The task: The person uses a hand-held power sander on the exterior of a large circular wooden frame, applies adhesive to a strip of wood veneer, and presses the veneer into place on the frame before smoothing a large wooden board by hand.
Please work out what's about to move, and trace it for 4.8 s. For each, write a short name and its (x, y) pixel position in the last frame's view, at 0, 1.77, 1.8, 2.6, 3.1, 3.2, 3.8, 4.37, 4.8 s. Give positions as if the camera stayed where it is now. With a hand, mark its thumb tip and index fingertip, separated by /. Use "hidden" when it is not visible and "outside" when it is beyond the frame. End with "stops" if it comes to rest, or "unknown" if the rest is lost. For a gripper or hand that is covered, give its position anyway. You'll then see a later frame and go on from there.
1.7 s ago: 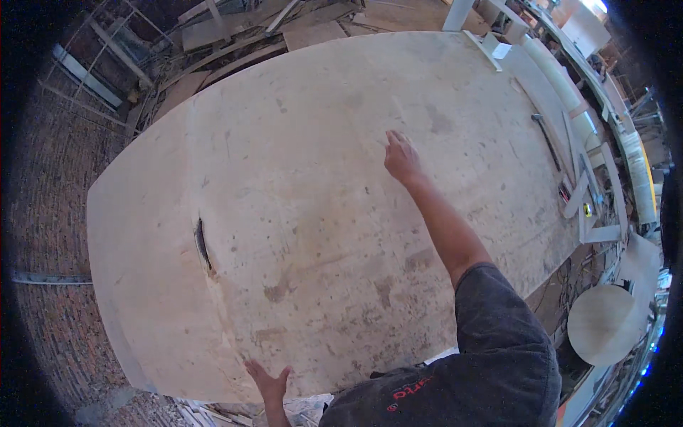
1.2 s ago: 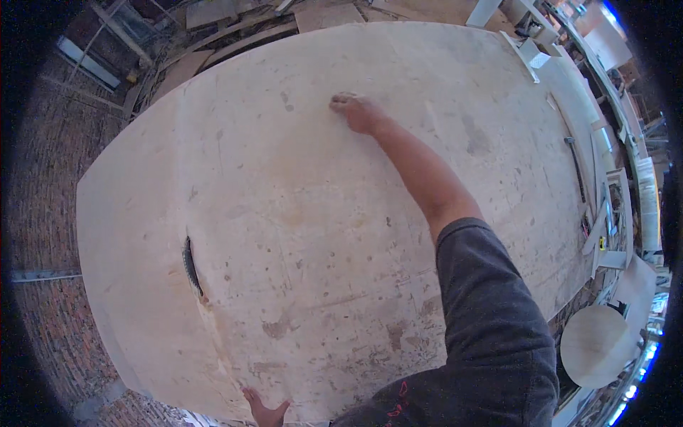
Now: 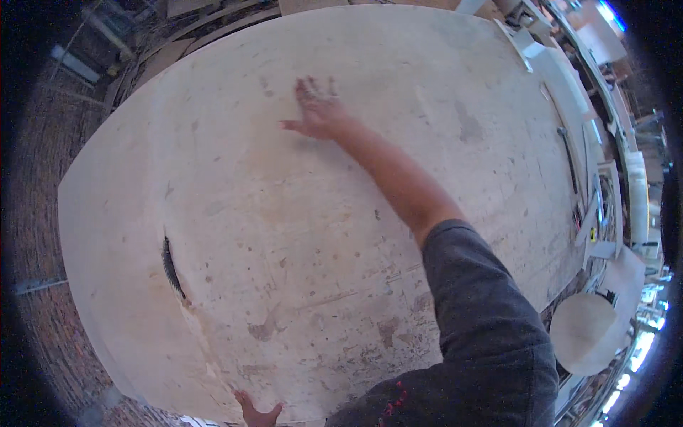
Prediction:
right hand: (285, 125)/(301, 82) (386, 110)/(374, 104) (388, 111)/(376, 104) (397, 104)/(384, 98) (386, 111)/(381, 106) (387, 110)/(383, 105) (477, 307)/(475, 306) (481, 411)/(482, 409) (486, 409)/(487, 407)

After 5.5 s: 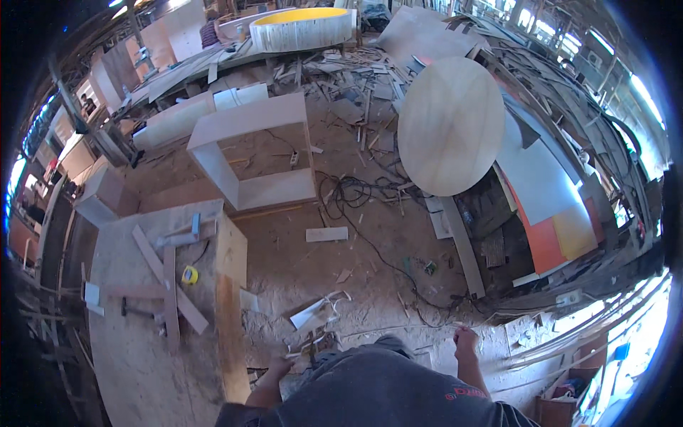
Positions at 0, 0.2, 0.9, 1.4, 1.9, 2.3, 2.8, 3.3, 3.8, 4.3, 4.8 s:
pinch of pale sawdust: hidden hidden hidden hidden hidden (287, 20) (262, 25) (258, 29) stops
left hand: (297, 363)/(289, 362) (312, 299)/(303, 298) (328, 204)/(327, 211) (323, 90)/(321, 93) (286, 114)/(285, 119) (254, 121)/(252, 125) (249, 108)/(249, 110) (239, 107)/(239, 108) (231, 101)/(231, 103) (237, 101)/(238, 101) (236, 101)/(237, 103)
right hand: (458, 329)/(457, 328) (470, 325)/(467, 322) (420, 149)/(420, 148) (409, 132)/(409, 131) (328, 39)/(327, 39) (287, 20)/(286, 20) (261, 25)/(261, 26) stops

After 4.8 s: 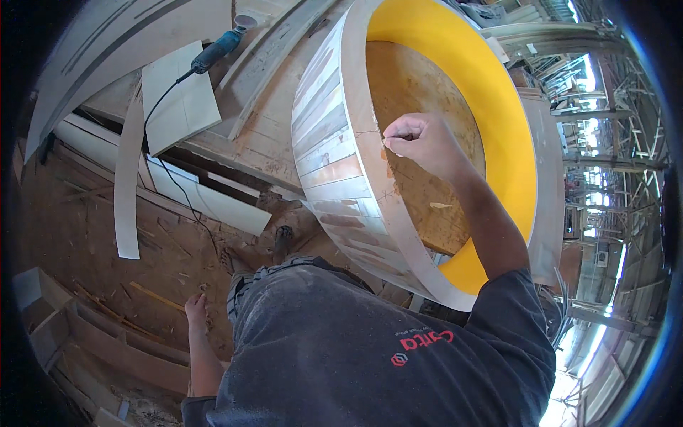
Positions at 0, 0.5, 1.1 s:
pinch of pale sawdust: (385, 142) (391, 161) (393, 164)
right hand: (388, 142)/(388, 139) (395, 161)/(395, 157) (397, 163)/(397, 159)

